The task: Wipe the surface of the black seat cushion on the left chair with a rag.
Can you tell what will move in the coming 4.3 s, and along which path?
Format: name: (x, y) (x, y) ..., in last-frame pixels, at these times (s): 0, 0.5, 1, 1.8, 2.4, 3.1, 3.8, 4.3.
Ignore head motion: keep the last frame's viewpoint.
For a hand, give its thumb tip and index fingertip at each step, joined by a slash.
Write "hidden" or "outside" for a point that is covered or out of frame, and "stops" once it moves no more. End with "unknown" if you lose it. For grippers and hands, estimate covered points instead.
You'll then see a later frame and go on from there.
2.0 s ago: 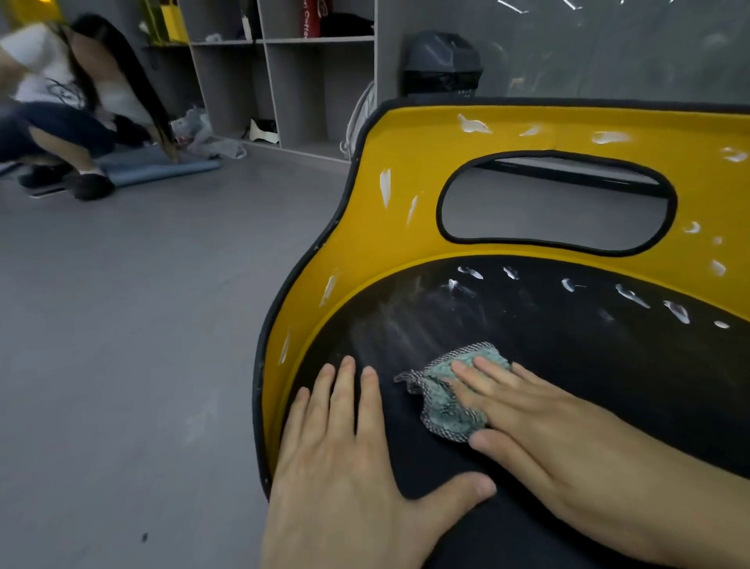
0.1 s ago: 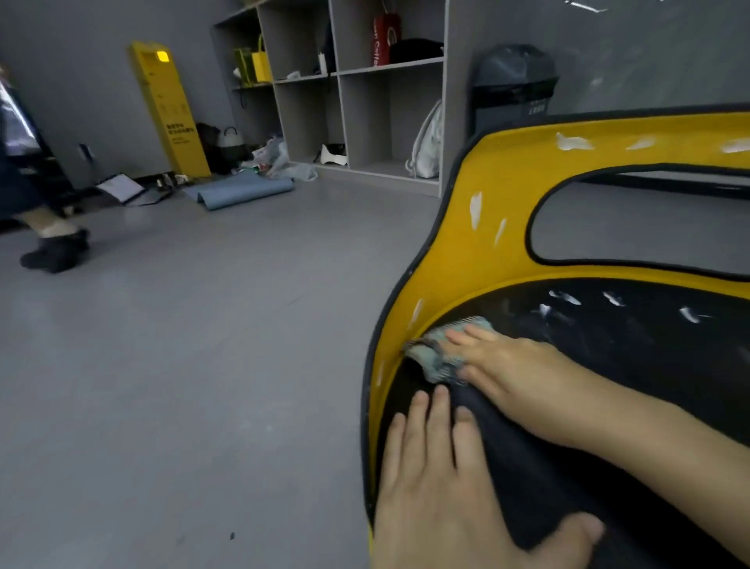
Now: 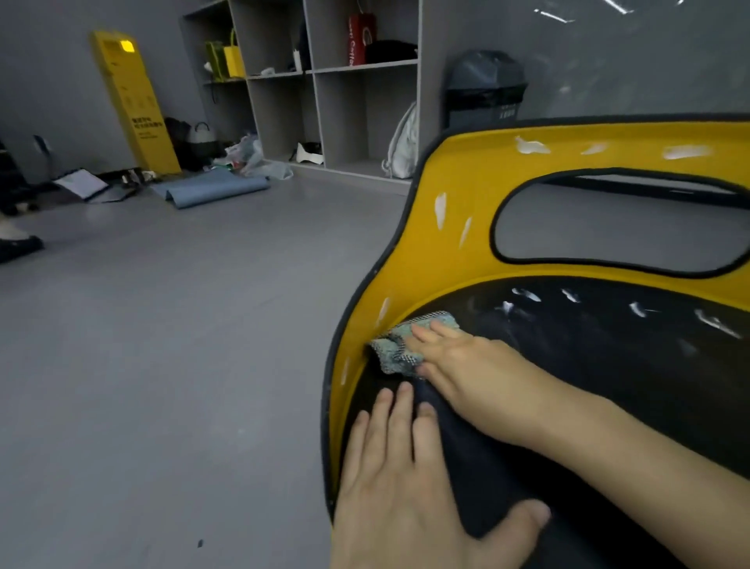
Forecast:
light blue-green rag: (410, 341) (438, 308) (428, 352) (521, 330) (515, 325) (479, 291) (507, 305) (501, 290)
left hand: (539, 508)/(425, 435) (548, 505)/(434, 435) (534, 499)/(435, 436) (544, 374)/(480, 315) (570, 412)/(475, 318) (577, 414)/(479, 313) (576, 413)/(480, 314) (588, 416)/(485, 314)
right hand: (414, 347)/(388, 316) (447, 317)/(436, 299) (440, 363)/(421, 338) (527, 340)/(515, 318) (526, 332)/(516, 323) (492, 298)/(493, 303) (509, 326)/(501, 294) (504, 302)/(500, 277)

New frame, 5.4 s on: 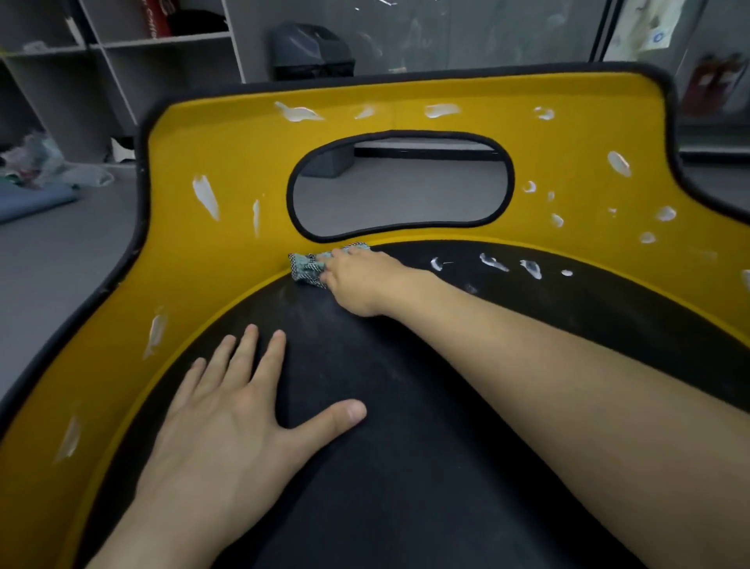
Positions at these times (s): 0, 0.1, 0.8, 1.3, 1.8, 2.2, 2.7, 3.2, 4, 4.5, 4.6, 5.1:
light blue-green rag: (320, 265) (317, 263) (317, 302) (277, 287) (378, 263) (421, 343) (373, 265) (367, 258) (389, 314) (410, 327) (436, 358) (407, 306)
left hand: (365, 405)/(284, 307) (365, 403)/(284, 308) (363, 402)/(280, 310) (362, 398)/(257, 306) (364, 400)/(273, 310) (401, 375)/(331, 293) (402, 373)/(346, 290) (403, 373)/(347, 289) (400, 375)/(347, 288) (403, 375)/(343, 291) (405, 373)/(345, 292) (348, 316)/(349, 286)
right hand: (330, 275)/(327, 267) (327, 275)/(328, 272) (329, 311)/(315, 284) (291, 291)/(281, 274) (386, 269)/(372, 254) (427, 362)/(405, 317) (382, 269)/(371, 251) (376, 265)/(368, 250) (410, 314)/(378, 295) (426, 332)/(401, 313) (454, 368)/(417, 337) (439, 311)/(434, 317)

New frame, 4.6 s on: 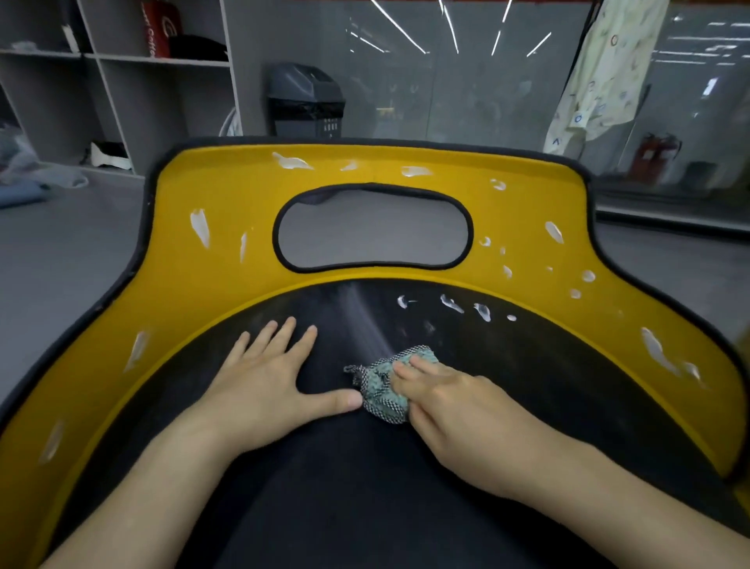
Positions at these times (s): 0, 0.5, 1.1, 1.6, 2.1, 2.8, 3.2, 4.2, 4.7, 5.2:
light blue-green rag: (391, 384) (370, 337) (395, 367) (339, 288) (353, 363) (364, 293) (309, 318) (430, 318) (415, 302) (420, 324)
left hand: (363, 395)/(318, 320) (318, 342)/(321, 315) (321, 344)/(330, 322) (342, 362)/(312, 302) (297, 347)/(299, 310) (272, 334)/(267, 299) (310, 409)/(245, 342) (318, 448)/(244, 361) (426, 388)/(375, 314) (426, 387)/(371, 314)
right hand: (406, 393)/(378, 364) (396, 343)/(392, 348) (428, 390)/(387, 345) (353, 300)/(342, 294) (375, 381)/(320, 348) (389, 308)/(353, 285) (311, 341)/(296, 316) (443, 339)/(420, 330) (427, 314)/(405, 298) (430, 332)/(402, 315)

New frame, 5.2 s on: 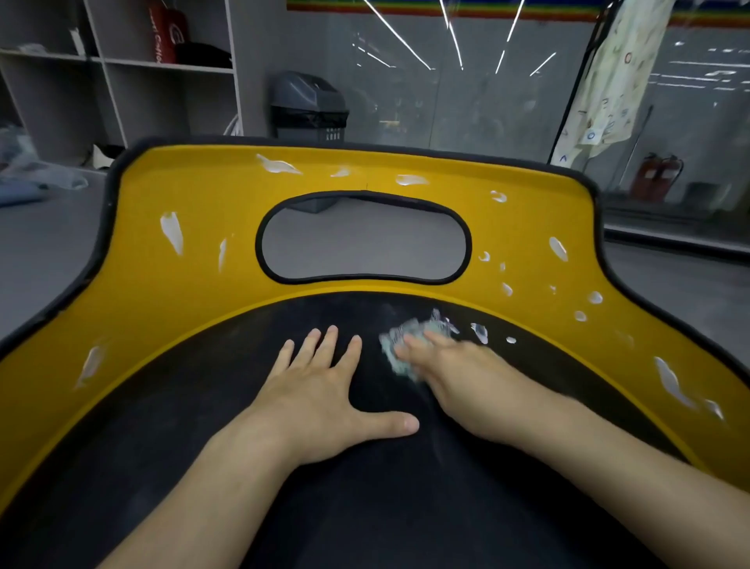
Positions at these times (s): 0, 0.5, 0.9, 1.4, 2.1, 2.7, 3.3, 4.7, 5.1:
light blue-green rag: (412, 346) (420, 367) (408, 341) (435, 316) (442, 314) (444, 316) (458, 333) (479, 312) (546, 383)
left hand: (415, 421)/(359, 332) (416, 421)/(362, 332) (364, 368)/(361, 328) (390, 387)/(383, 338) (469, 399)/(426, 330) (459, 404)/(425, 335) (457, 407)/(425, 336) (476, 421)/(442, 343) (495, 446)/(454, 348)
right hand: (424, 355)/(393, 334) (432, 382)/(396, 356) (418, 357)/(392, 335) (450, 330)/(426, 310) (454, 326)/(436, 308) (456, 324)/(435, 311) (470, 350)/(443, 332) (446, 325)/(460, 306) (516, 442)/(507, 365)

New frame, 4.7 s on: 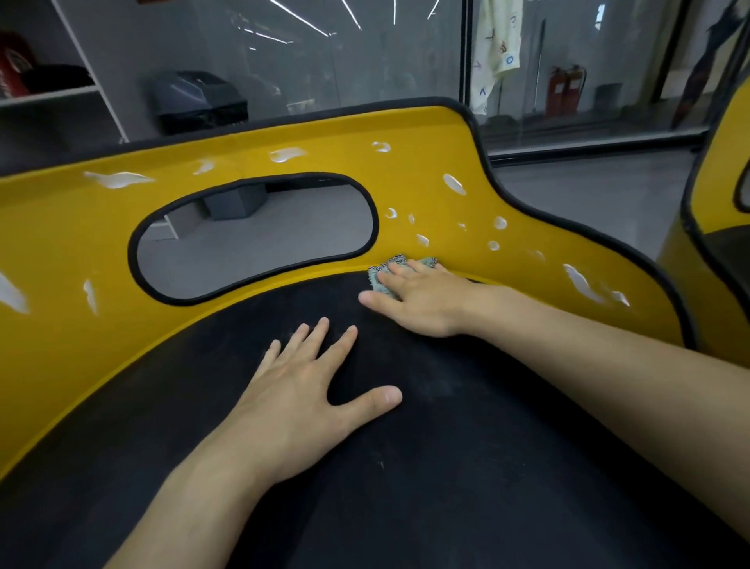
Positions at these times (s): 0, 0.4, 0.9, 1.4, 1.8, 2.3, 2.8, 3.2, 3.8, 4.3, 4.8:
light blue-green rag: (396, 273) (458, 328) (477, 334) (427, 280) (461, 309) (497, 329) (445, 295) (406, 273) (453, 283) (356, 428) (406, 333)
left hand: (395, 391)/(360, 318) (415, 410)/(372, 319) (420, 411)/(380, 320) (419, 409)/(380, 319) (425, 406)/(380, 319) (419, 411)/(378, 324) (412, 413)/(375, 323) (412, 412)/(370, 323) (406, 406)/(345, 320) (290, 356)/(278, 320) (183, 553)/(171, 443)
right hand: (362, 298)/(380, 272) (432, 401)/(425, 320) (442, 420)/(444, 325) (381, 317)/(404, 274) (424, 354)/(428, 302) (465, 405)/(462, 317) (410, 349)/(425, 288) (360, 300)/(395, 267) (406, 322)/(432, 273) (370, 489)/(349, 455) (390, 362)/(389, 339)

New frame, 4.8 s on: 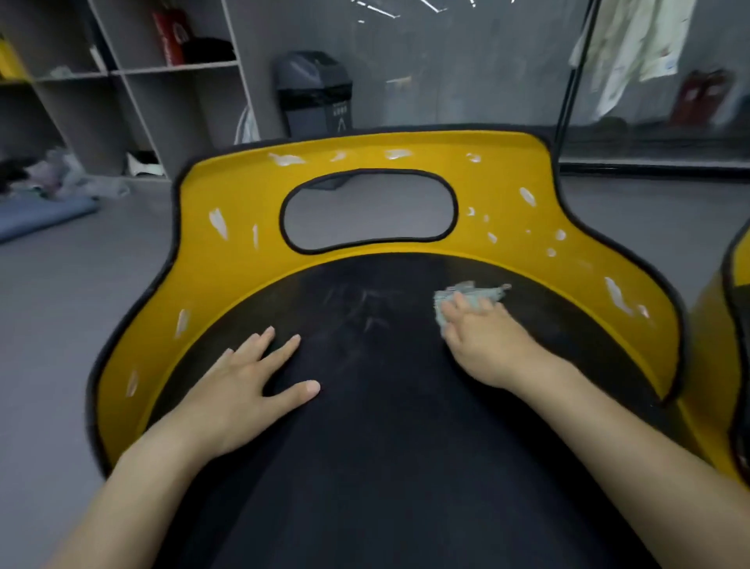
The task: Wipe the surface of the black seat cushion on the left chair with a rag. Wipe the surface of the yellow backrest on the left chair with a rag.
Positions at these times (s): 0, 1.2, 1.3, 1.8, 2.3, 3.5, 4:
light blue-green rag: (464, 304) (440, 268) (359, 288) (448, 261) (249, 299) (349, 328) (296, 323)
left hand: (318, 384)/(304, 334) (310, 384)/(283, 322) (312, 383)/(280, 323) (308, 379)/(271, 320) (304, 374)/(271, 315) (238, 479)/(199, 407) (249, 534)/(200, 436)
right hand: (448, 321)/(450, 307) (431, 282)/(435, 275) (350, 318)/(351, 305) (439, 269)/(437, 260) (256, 305)/(242, 293) (349, 350)/(335, 322) (294, 347)/(278, 322)

